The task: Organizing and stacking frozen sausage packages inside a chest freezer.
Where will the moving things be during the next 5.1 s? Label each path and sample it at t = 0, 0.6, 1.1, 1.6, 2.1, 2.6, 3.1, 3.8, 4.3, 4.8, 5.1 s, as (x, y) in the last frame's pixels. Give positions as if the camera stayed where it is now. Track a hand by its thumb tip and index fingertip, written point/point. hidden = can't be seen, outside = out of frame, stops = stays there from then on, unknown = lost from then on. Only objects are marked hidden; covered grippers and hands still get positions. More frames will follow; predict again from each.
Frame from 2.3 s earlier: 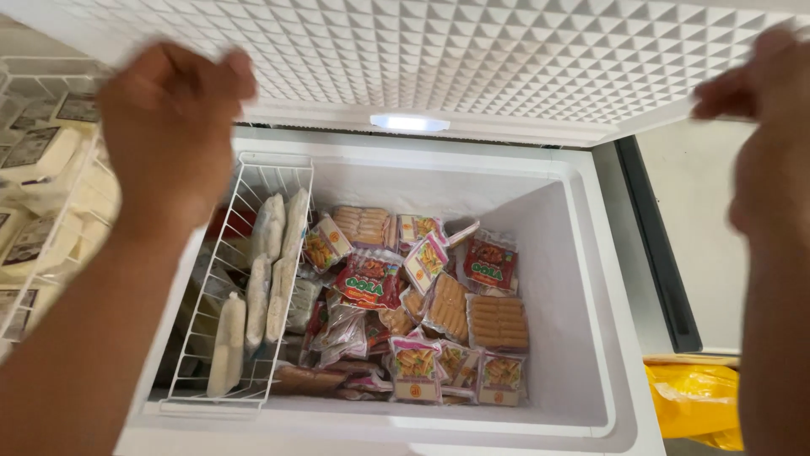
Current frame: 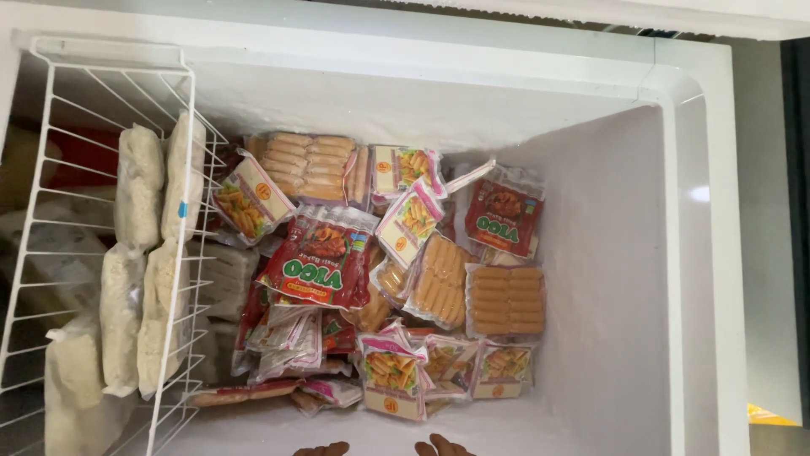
red Vigo sausage pack: (502, 215) (502, 215) (502, 215) (502, 215) (502, 215) (517, 210) (521, 234) (422, 383) (423, 376) stops

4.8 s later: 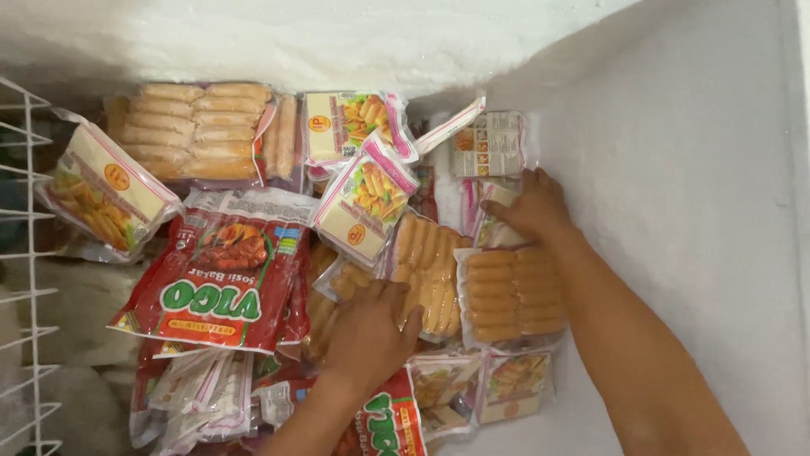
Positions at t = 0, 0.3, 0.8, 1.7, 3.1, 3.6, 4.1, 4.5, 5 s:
pink and cream IP sausage pack: (502, 213) (503, 213) (502, 221) (513, 233) (381, 375) (329, 444) (262, 424) stops
left hand: (416, 310)/(404, 289) (422, 306)/(409, 286) (423, 310)/(411, 289) (424, 310)/(413, 289) (360, 322)/(366, 330) (293, 433)/(334, 407) (444, 302)/(435, 261) (480, 250)/(473, 236) (485, 259)/(476, 243)
right hand: (488, 208)/(519, 175) (486, 223)/(507, 177) (489, 244)/(521, 226) (524, 236)/(539, 226) (407, 327)/(407, 334) (436, 294)/(451, 293) (509, 254)/(529, 202) (515, 273)/(519, 235) (506, 250)/(514, 207)

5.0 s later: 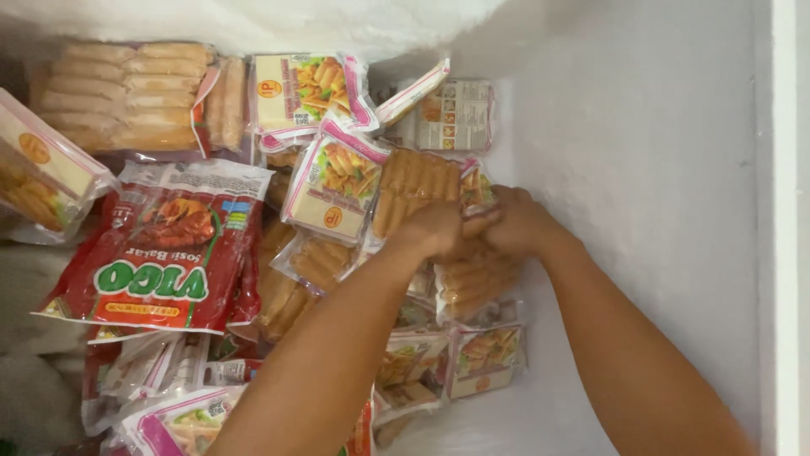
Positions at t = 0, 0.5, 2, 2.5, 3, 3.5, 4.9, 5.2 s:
clear vacuum pack of sausages: (476, 266) (207, 245) (134, 255) stops
clear vacuum pack of sausages: (415, 194) (415, 194) (417, 195) (433, 203) (443, 218) (409, 197) (169, 109) (178, 112)
left hand: (460, 242)/(452, 226) (198, 205)/(186, 148) (403, 198)/(392, 202) (419, 220)/(394, 205) (432, 234)/(391, 220) (388, 188)/(350, 154) (206, 110)/(160, 98) (232, 115)/(191, 100)
right hand: (483, 232)/(492, 188) (313, 219)/(330, 155) (436, 203)/(456, 203) (456, 218)/(469, 217) (477, 220)/(479, 218) (448, 200)/(455, 201) (236, 162)/(247, 112) (269, 181)/(273, 144)

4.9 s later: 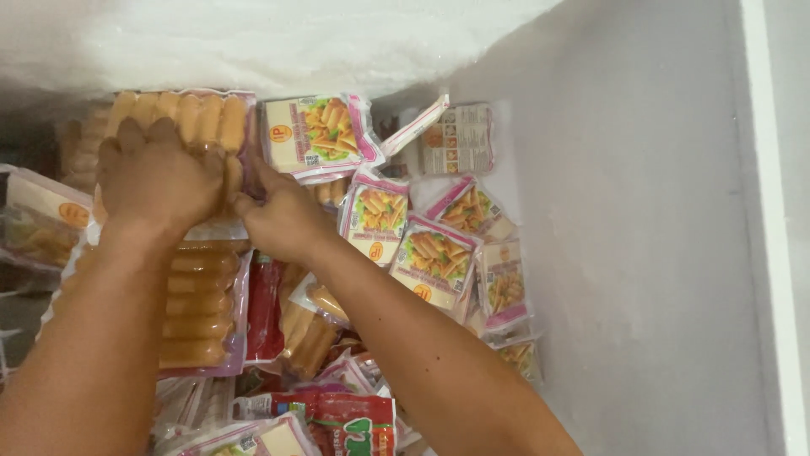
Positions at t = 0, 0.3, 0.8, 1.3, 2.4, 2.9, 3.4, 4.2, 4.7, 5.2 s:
pink and cream IP sausage pack: (453, 139) (453, 139) (453, 139) (456, 139) (453, 251) (466, 216) (464, 194) (446, 229) (457, 188) (461, 147)
pink and cream IP sausage pack: (414, 127) (414, 127) (414, 127) (432, 114) (433, 332) (428, 323) (431, 300) stops
left hand: (209, 152)/(165, 143) (235, 155)/(195, 142) (384, 172)/(369, 128) (402, 140)/(401, 138) (415, 329)/(423, 308) (425, 322)/(418, 281) (441, 234)/(442, 183) (429, 235)/(400, 193) (414, 196)/(415, 195) (445, 183)/(422, 165)
right hand: (240, 202)/(249, 152) (273, 218)/(275, 181) (446, 177)/(460, 166) (466, 166)/(479, 175) (484, 239)/(491, 244) (505, 215)/(514, 225) (471, 197)/(467, 216) (483, 205)/(464, 239) (482, 190)/(497, 189) (477, 171)/(488, 163)

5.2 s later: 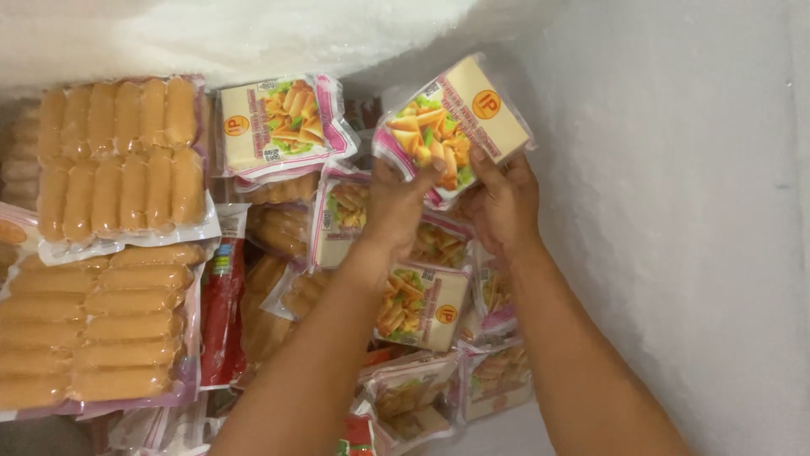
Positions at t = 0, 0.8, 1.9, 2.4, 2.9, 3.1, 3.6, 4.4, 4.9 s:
pink and cream IP sausage pack: (453, 129) (462, 162) (456, 166) (452, 176) (450, 172) (442, 188) (444, 224) (452, 192) (466, 156)
left hand: (440, 170)/(415, 149) (433, 144)/(428, 167) (426, 150)/(419, 168) (420, 157)/(415, 179) (425, 151)/(417, 168) (421, 128)/(418, 149) (433, 156)/(435, 174) (425, 149)/(422, 181) (412, 141)/(421, 157)
right hand: (477, 154)/(491, 143) (494, 146)/(486, 166) (453, 171)/(469, 181) (460, 211)/(466, 187) (443, 185)/(460, 186) (462, 178)/(456, 189) (495, 153)/(481, 173) (502, 161)/(485, 163) (505, 158)/(469, 170)

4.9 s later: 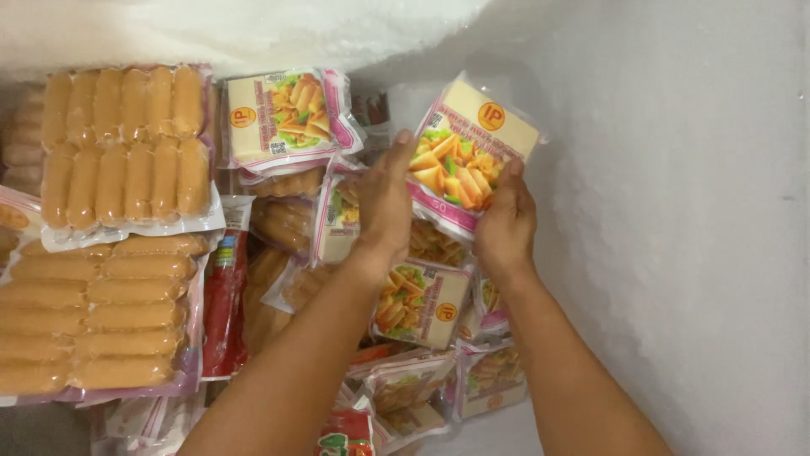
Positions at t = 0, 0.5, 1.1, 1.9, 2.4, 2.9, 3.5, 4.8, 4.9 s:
pink and cream IP sausage pack: (470, 155) (456, 128) (471, 101) (477, 93) (478, 95) (473, 100) stops
pink and cream IP sausage pack: hidden (458, 187) (458, 187) (458, 187) (458, 187) (458, 187) (468, 183) (474, 187) (482, 181)
left hand: (416, 138)/(424, 154) (427, 152)/(421, 149) (459, 132)/(425, 114) (469, 139)/(435, 87) (457, 134)/(453, 102) (446, 142)/(448, 101) (439, 204)/(430, 201) (457, 206)/(444, 164) (466, 203)/(447, 163)
right hand: (510, 157)/(472, 169) (490, 154)/(499, 160) (487, 156)/(487, 156) (477, 162)/(485, 124) (479, 161)/(492, 121) (491, 169)/(499, 134) (469, 202)/(495, 188) (497, 208)/(506, 188) (502, 204)/(511, 190)

